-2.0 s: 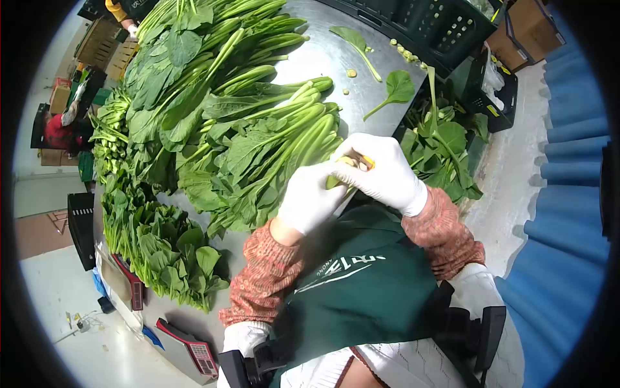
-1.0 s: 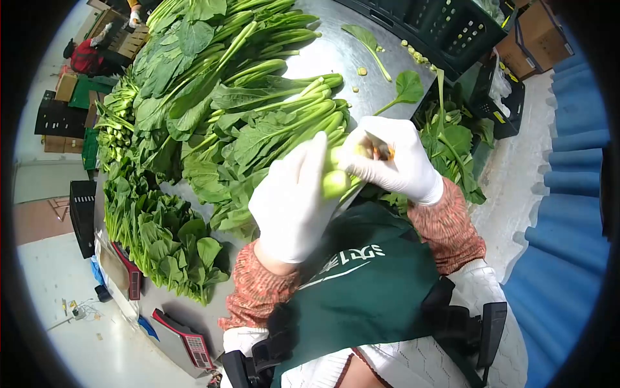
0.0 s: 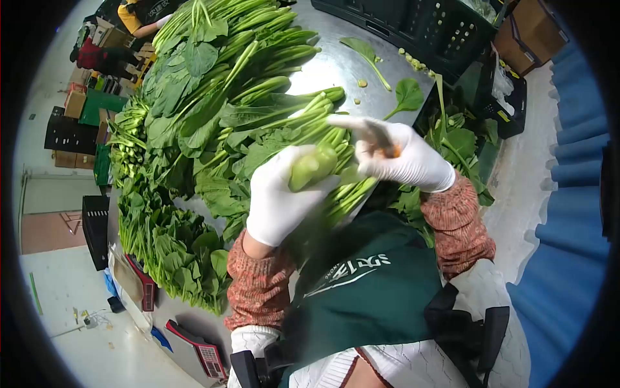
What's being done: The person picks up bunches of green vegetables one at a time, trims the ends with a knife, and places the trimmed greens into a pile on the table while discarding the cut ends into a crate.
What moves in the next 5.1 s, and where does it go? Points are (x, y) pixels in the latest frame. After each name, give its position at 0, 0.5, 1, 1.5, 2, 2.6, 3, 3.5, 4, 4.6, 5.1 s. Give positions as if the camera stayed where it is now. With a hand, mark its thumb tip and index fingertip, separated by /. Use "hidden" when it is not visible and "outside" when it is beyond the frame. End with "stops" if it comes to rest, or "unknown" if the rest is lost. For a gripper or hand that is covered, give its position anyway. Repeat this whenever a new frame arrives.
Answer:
orange-handled knife: (389, 151) (366, 137) (372, 151) (376, 158) (379, 164) (394, 158) (409, 135) (425, 109) (401, 116) (309, 170) (287, 204)
bunch of leafy greens: (312, 182) (317, 184) (238, 213) (234, 208) (240, 213) (329, 200) (326, 206) (238, 206) (239, 217) (246, 221) (247, 229)
broad green leaf with stalk: hidden hidden hidden (352, 192) (410, 109) (410, 109) (410, 109) hidden hidden hidden hidden
long green leaf with stalk: hidden hidden hidden hidden hidden hidden hidden (351, 202) (384, 160) (413, 120) (413, 120)
left hand: (332, 179)/(321, 155) (324, 167)/(314, 145) (151, 194)/(155, 176) (155, 215)/(156, 200) (156, 217)/(157, 210) (338, 203)/(327, 174) (330, 207)/(327, 179) (231, 188)/(224, 172) (171, 216)/(175, 199) (204, 206)/(203, 190) (245, 218)/(233, 208)
right hand: (357, 160)/(337, 128) (339, 154)/(351, 139) (414, 165)/(416, 159) (423, 175)/(420, 170) (373, 168)/(375, 168) (362, 164)/(355, 147) (376, 161)/(363, 144) (394, 126)/(393, 128) (387, 126)/(376, 105) (282, 189)/(278, 173) (272, 212)/(269, 205)

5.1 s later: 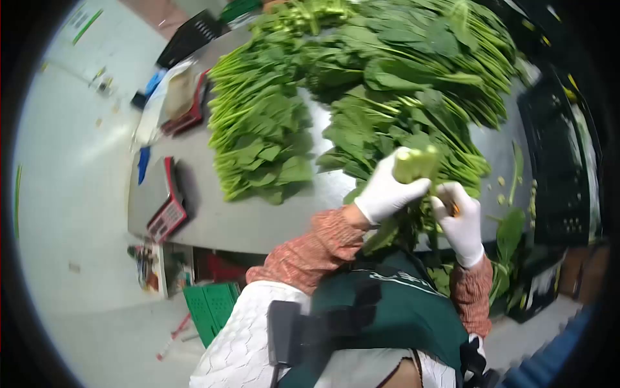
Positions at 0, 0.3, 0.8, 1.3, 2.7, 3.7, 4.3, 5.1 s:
orange-handled knife: (452, 207) (472, 213) hidden hidden (473, 235) hidden (493, 228) (488, 208)
bunch of leafy greens: (414, 189) (383, 176) (258, 147) (256, 117) hidden hidden hidden hidden
bunch of leafy greens: hidden hidden hidden hidden (461, 223) (427, 200) (416, 197) (398, 180)
oval green leaf with stalk: hidden (452, 179) (508, 236) (508, 231) (529, 231) stops
left hand: (428, 183)/(420, 165) (388, 180)/(382, 159) (201, 141)/(205, 136) (212, 107)/(205, 102) (460, 227)/(469, 209) (447, 193)/(451, 168) (432, 191)/(440, 177) (417, 179)/(419, 166)
right hand: (434, 199)/(439, 192) (462, 207)/(466, 208) (512, 252)/(514, 256) (506, 267)/(510, 262) (475, 229)/(483, 213) (499, 246)/(505, 238) (485, 220)/(484, 222) (485, 184)/(483, 185)

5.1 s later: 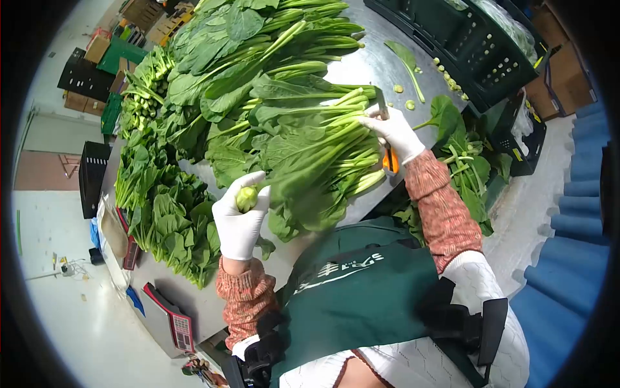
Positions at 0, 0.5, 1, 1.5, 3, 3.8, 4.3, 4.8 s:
orange-handled knife: (387, 136) (382, 156) (377, 162) (372, 169) hidden hidden (402, 146) (413, 150)
bunch of leafy greens: (252, 209) (323, 176) (328, 187) (319, 186) (255, 216) (240, 227) (230, 233) (237, 225)
left hand: (269, 191)/(263, 177) (325, 177)/(319, 149) (325, 186)/(321, 163) (320, 192)/(315, 170) (203, 202)/(197, 175) (221, 194)/(216, 172) (209, 198)/(202, 179) (231, 193)/(223, 173)
right hand: (363, 119)/(365, 119) (359, 156)/(355, 137) (384, 154)/(376, 137) (349, 177)/(352, 166) (453, 168)/(455, 150) (439, 165)/(446, 147) (377, 150)/(375, 143) (391, 139)/(396, 133)

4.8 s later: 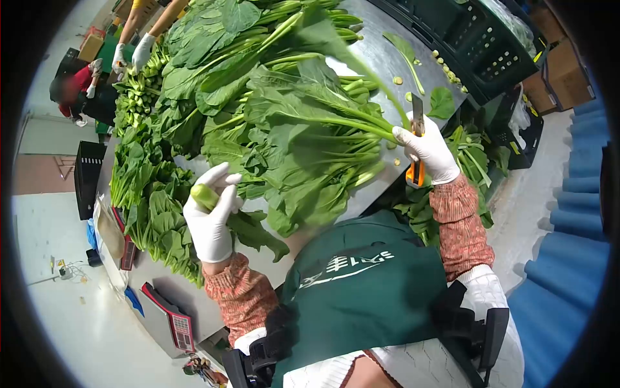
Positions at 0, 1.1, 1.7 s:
orange-handled knife: (417, 141) (392, 150) (361, 190)
bunch of leafy greens: (237, 221) (304, 195) (272, 193)
narrow green leaf with stalk: (344, 53) (383, 63) (387, 97)
left hand: (231, 187)/(222, 166) (307, 193)/(297, 172) (280, 186)/(261, 168)
right hand: (395, 130)/(399, 124) (380, 109)/(375, 121) (345, 184)/(337, 183)

